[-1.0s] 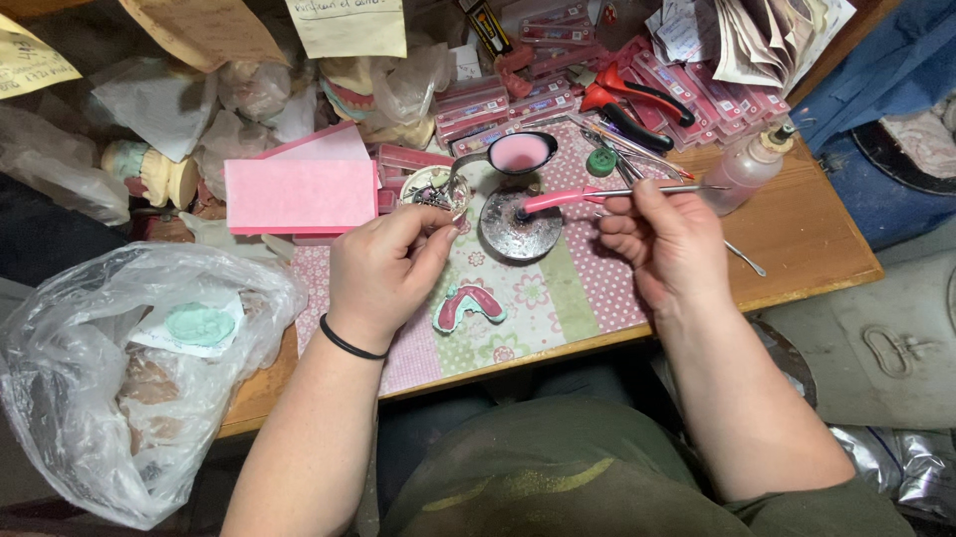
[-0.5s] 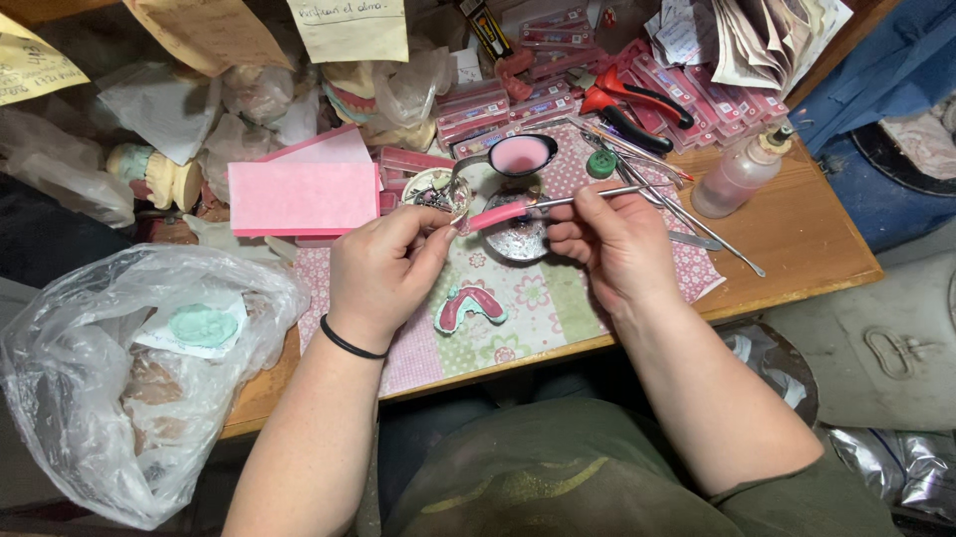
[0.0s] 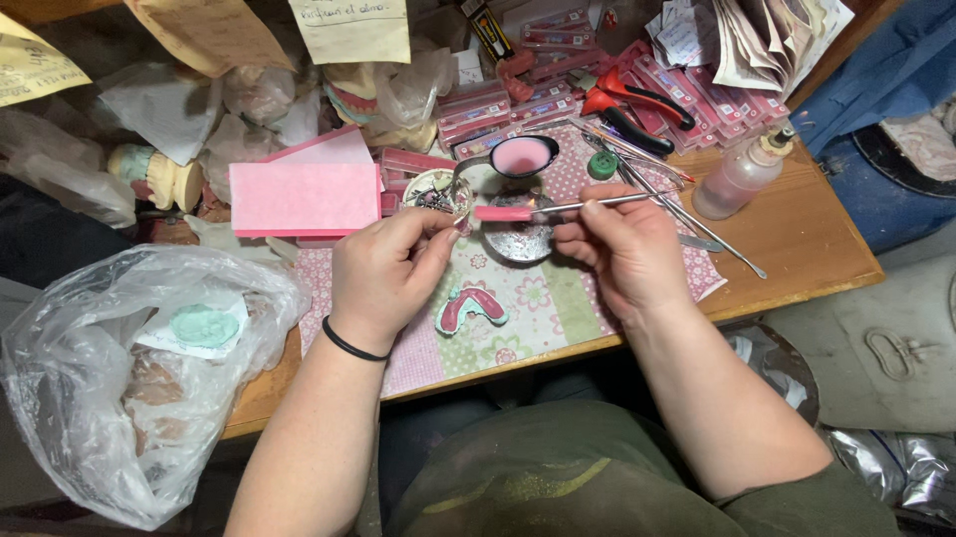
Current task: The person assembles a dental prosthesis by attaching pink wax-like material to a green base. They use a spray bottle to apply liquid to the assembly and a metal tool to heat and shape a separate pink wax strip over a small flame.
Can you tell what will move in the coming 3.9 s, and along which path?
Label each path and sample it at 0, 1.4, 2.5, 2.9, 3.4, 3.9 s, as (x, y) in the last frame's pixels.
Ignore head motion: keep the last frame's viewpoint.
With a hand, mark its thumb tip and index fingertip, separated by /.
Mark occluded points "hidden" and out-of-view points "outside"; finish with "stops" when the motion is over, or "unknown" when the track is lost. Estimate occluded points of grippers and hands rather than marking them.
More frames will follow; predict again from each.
metal wax knife: (587, 204) (597, 196) (587, 234) (596, 230) stops
long pink wax strip: (503, 213) (512, 208) (494, 255) (508, 244) stops
left hand: (449, 231)/(453, 226) (449, 230)/(451, 227) (416, 220)/(421, 227) (429, 224)/(426, 233) stops
right hand: (589, 204)/(588, 197) (597, 201)/(602, 188) (579, 239)/(586, 223) (592, 238)/(600, 222) stops

